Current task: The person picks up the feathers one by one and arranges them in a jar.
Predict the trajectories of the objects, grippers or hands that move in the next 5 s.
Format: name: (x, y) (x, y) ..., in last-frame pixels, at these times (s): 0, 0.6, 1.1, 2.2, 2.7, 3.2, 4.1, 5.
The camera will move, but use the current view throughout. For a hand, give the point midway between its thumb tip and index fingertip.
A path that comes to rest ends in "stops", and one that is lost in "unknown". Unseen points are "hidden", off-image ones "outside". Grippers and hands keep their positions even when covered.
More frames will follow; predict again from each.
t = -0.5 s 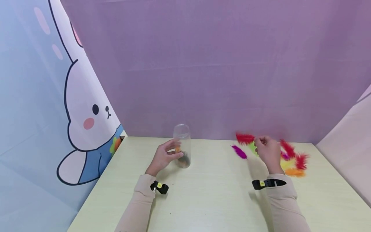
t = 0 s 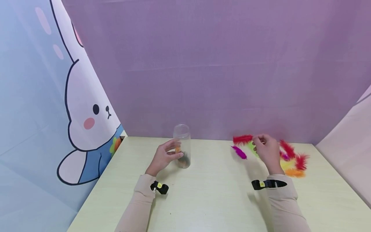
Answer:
red feather: (243, 139) (236, 139) (231, 138) (221, 135) (211, 129) (201, 123) (193, 125) (187, 132)
right hand: (253, 138) (249, 136) (244, 136) (235, 132) (225, 125) (215, 120) (204, 119) (194, 124)

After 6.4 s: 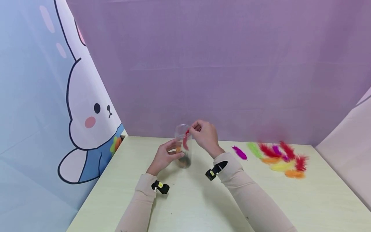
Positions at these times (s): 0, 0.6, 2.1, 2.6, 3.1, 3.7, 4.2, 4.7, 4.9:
red feather: (185, 140) (184, 157) stops
right hand: (189, 130) (189, 129) (237, 151) (248, 157) (247, 160) (247, 162) (248, 163) (245, 161) (245, 161)

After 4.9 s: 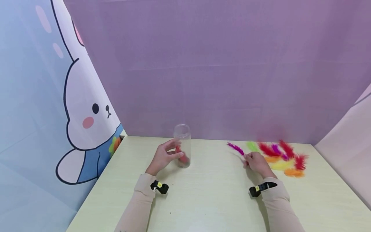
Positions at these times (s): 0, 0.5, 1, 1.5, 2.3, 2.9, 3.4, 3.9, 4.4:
magenta feather: (237, 148) (236, 148) (231, 142) (227, 140) (218, 138) (207, 135) (200, 131) (195, 129) (193, 129)
right hand: (244, 160) (243, 157) (240, 150) (237, 148) (229, 146) (219, 141) (212, 134) (207, 130) (203, 129)

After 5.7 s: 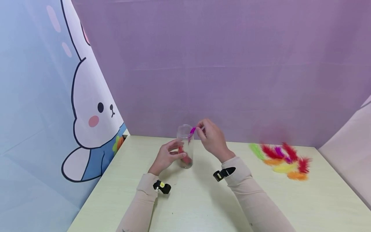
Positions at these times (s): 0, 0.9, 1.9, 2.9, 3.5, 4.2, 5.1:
magenta feather: (191, 133) (187, 152) stops
right hand: (196, 128) (194, 131) (222, 148) (267, 160) (272, 169) (271, 170) (275, 154)

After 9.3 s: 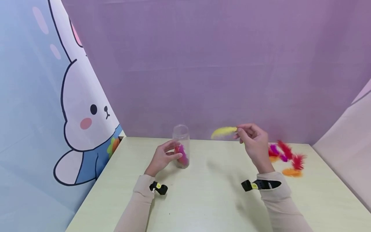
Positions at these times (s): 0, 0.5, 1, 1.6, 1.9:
yellow feather: (223, 131) (209, 125) (199, 119) (191, 123) (189, 126)
right hand: (236, 128) (222, 121) (210, 115) (200, 118) (196, 120)

